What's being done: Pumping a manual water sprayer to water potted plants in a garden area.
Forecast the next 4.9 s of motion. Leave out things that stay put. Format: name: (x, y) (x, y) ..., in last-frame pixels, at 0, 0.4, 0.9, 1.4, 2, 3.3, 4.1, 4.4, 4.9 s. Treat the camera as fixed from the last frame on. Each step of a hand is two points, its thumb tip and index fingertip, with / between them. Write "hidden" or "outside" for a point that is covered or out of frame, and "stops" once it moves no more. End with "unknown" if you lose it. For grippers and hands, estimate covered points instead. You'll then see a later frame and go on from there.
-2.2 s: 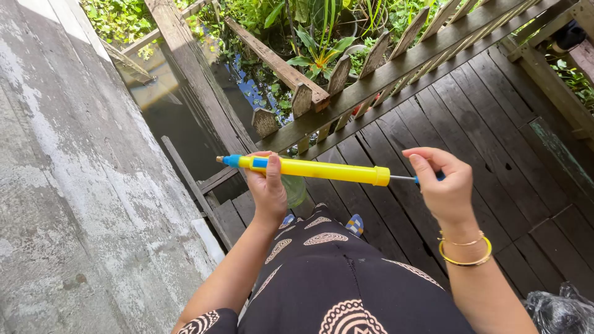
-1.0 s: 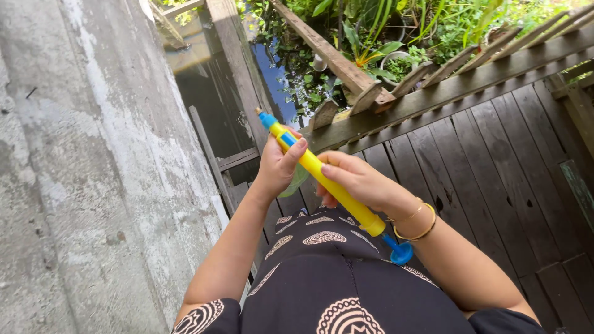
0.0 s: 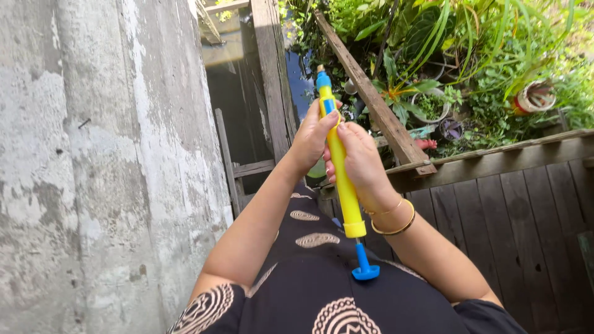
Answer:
yellow and blue pump sprayer with green bottle: (341, 170) (343, 127) (359, 111) (389, 108) (400, 94) (397, 93) (396, 111) (394, 101) (394, 102)
left hand: (340, 113)/(341, 107) (357, 69)/(359, 74) (378, 61)/(380, 65) (414, 67)/(410, 75) (433, 67)/(425, 78) (430, 68)/(423, 80) (431, 101)/(420, 113) (432, 96)/(421, 107) (429, 99)/(421, 108)
right hand: (339, 124)/(330, 138) (349, 91)/(339, 96) (360, 77)/(378, 56) (403, 71)/(418, 57) (421, 67)/(431, 65) (416, 68)/(424, 67) (423, 92)/(429, 95) (424, 83)/(429, 87) (425, 86)/(431, 91)

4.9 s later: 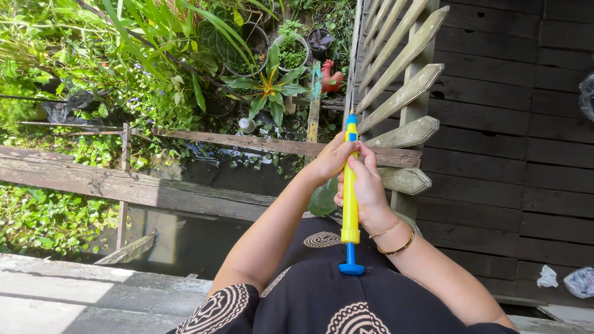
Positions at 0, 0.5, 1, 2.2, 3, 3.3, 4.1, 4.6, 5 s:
yellow and blue pump sprayer with green bottle: (350, 184) (352, 186) (356, 186) (356, 179) (354, 182) (344, 185) (337, 192) (340, 193) (342, 193)
left hand: (358, 146)/(358, 149) (357, 147)/(357, 151) (361, 147)/(361, 151) (360, 141)/(361, 144) (356, 143)/(356, 147) (344, 145)/(345, 149) (334, 153)/(338, 156) (338, 155)/(340, 159) (339, 155)/(341, 159)
right hand: (352, 157)/(354, 145) (353, 158)/(355, 146) (357, 158)/(359, 146) (358, 151)/(359, 140) (355, 154)/(355, 142) (341, 157)/(341, 145) (333, 166)/(331, 154) (335, 168)/(334, 157) (337, 169)/(336, 157)

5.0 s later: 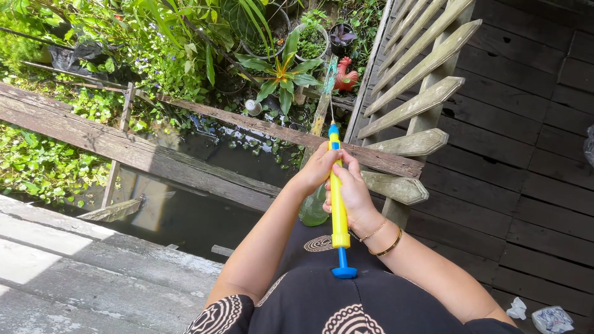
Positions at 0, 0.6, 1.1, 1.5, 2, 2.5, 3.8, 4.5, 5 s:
yellow and blue pump sprayer with green bottle: (336, 190) (341, 194) (339, 197) (341, 193) (348, 191) (348, 196) (348, 195) (354, 204) (350, 201)
left hand: (340, 152)/(341, 156) (345, 157)/(345, 161) (341, 159)/(344, 165) (344, 155)/(347, 161) (352, 155)/(351, 159) (351, 159)/(350, 163) (351, 158)/(352, 161) (355, 166)/(355, 169) (350, 163)/(352, 168)
right hand: (336, 164)/(337, 153) (342, 169)/(342, 157) (337, 172)/(338, 160) (339, 166)/(340, 155) (349, 166)/(350, 154) (349, 170)/(349, 160) (348, 169)/(349, 158) (353, 178)/(353, 168) (348, 176)/(348, 164)

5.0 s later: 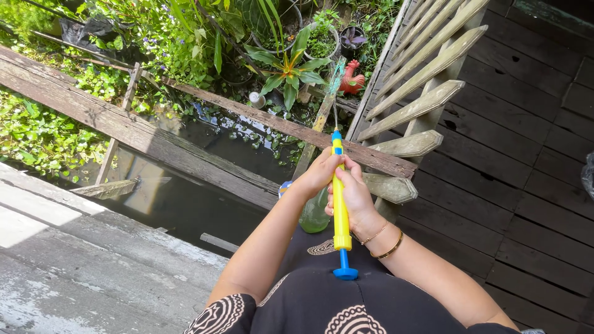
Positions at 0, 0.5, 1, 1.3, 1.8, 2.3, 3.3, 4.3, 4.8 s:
yellow and blue pump sprayer with green bottle: (339, 195) (342, 192) (338, 193) (339, 195) (345, 196) (340, 196) (342, 198) (343, 209) (349, 213)
left hand: (343, 158)/(345, 163) (348, 157)/(346, 160) (341, 156)/(342, 160) (343, 157)/(345, 162) (349, 161)/(350, 164) (344, 160)/(343, 164) (346, 163)/(347, 167) (345, 174)/(345, 175) (349, 176)/(349, 178)
right hand: (339, 168)/(341, 158) (343, 167)/(344, 156) (338, 167)/(340, 156) (339, 168)/(340, 159) (346, 169)/(348, 160) (340, 171)/(342, 160) (343, 173)/(344, 163) (342, 185)/(342, 174) (347, 191)/(346, 179)

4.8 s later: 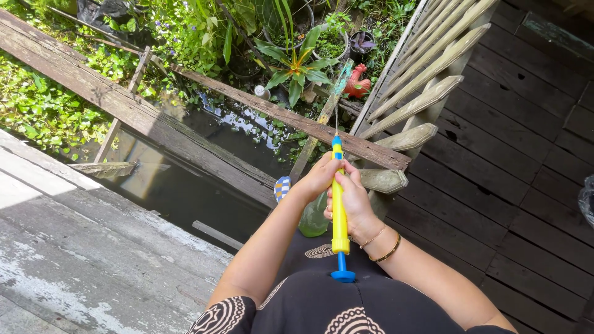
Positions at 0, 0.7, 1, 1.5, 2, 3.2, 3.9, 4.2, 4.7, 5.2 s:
yellow and blue pump sprayer with green bottle: (339, 199) (344, 197) (343, 195) (340, 192) (338, 184) (332, 175) stops
left hand: (342, 164)/(342, 167) (350, 162)/(350, 164) (350, 161)/(349, 163) (348, 155)/(348, 159) (346, 149)/(345, 152) (339, 139)/(340, 144) stops
right hand: (339, 174)/(339, 164) (347, 172)/(348, 162) (347, 170)/(348, 160) (342, 166)/(344, 156) (341, 159)/(342, 150) (334, 150)/(336, 141) stops

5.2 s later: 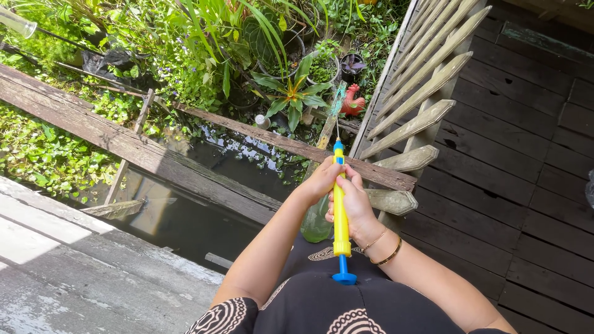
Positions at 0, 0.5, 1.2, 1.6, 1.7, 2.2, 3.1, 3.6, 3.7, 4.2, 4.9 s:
yellow and blue pump sprayer with green bottle: (340, 201) (338, 200) (336, 197) (325, 193) (320, 196) (307, 200) (420, 310) outside outside outside outside
left hand: (343, 168)/(343, 169) (343, 166)/(342, 168) (340, 159)/(340, 165) (319, 149)/(322, 151) (310, 152)/(311, 149) (286, 170)/(284, 161) (388, 304)/(371, 283) outside/(368, 321) outside/(373, 330) outside/(464, 333) outside
right hand: (340, 178)/(341, 168) (339, 176)/(340, 166) (335, 171)/(337, 162) (318, 167)/(318, 153) (309, 170)/(310, 157) (291, 200)/(289, 177) (422, 324)/(397, 301) outside/(471, 327) (497, 331)/(485, 326) outside outside

